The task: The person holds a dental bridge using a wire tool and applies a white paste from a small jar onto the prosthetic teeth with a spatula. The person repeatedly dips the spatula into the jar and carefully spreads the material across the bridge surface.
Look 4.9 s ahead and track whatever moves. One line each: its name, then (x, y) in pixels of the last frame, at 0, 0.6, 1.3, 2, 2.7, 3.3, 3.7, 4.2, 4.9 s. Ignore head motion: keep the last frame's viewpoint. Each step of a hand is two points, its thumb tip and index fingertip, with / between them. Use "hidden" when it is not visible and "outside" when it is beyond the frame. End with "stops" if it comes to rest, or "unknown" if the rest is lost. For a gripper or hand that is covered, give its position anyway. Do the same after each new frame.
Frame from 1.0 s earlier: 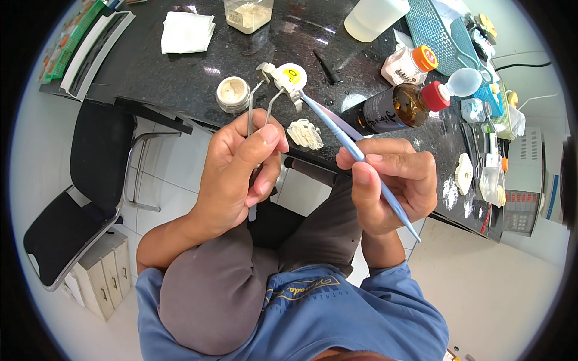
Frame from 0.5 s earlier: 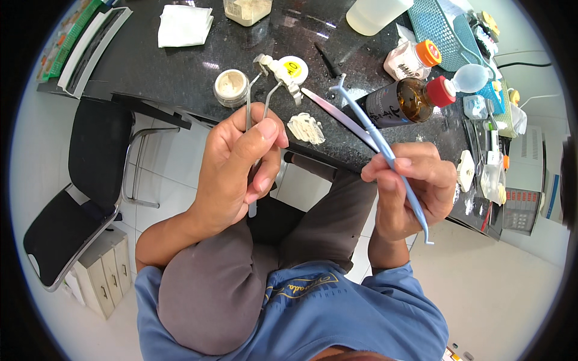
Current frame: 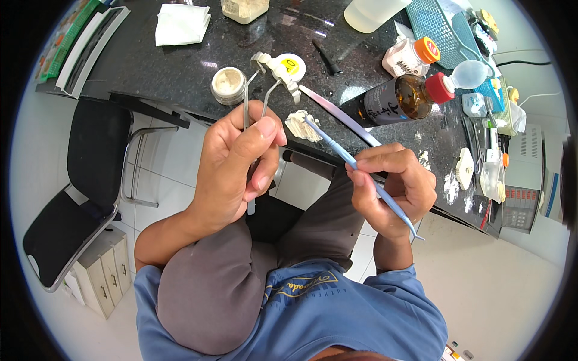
blue dental spatula: (363, 175) (366, 154) (361, 152) (357, 154) (358, 151) (357, 152) (359, 150) (376, 154) (374, 162)
right hand: (356, 170)/(366, 163) (356, 159)/(380, 150) (354, 154)/(376, 148) (355, 156)/(374, 150) (353, 158)/(373, 149) (354, 155)/(374, 146) (358, 156)/(377, 146) (369, 160)/(390, 148) (366, 163)/(384, 160)

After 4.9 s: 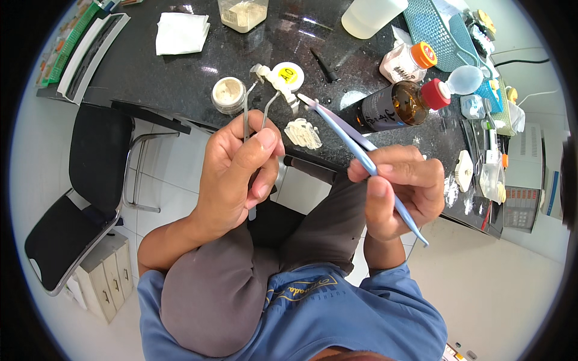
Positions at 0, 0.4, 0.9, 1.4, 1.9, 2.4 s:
blue dental spatula: (371, 169) (364, 184) (358, 165) (359, 165) (376, 168) (363, 181)
bent-tip metal tweezers: (252, 135) (252, 136) (253, 137) (253, 136) (255, 140) (180, 180)
dental bridge: (279, 83) (278, 84) (278, 84) (279, 83) (284, 87) (198, 79)
left hand: (268, 126)/(270, 148) (268, 133)/(271, 150) (268, 134)/(270, 145) (269, 134)/(272, 147) (273, 135)/(273, 152) (190, 154)/(219, 166)
right hand: (363, 170)/(380, 167) (355, 174)/(365, 170) (349, 166)/(370, 160) (350, 164)/(371, 157) (360, 170)/(382, 162) (344, 166)/(355, 161)

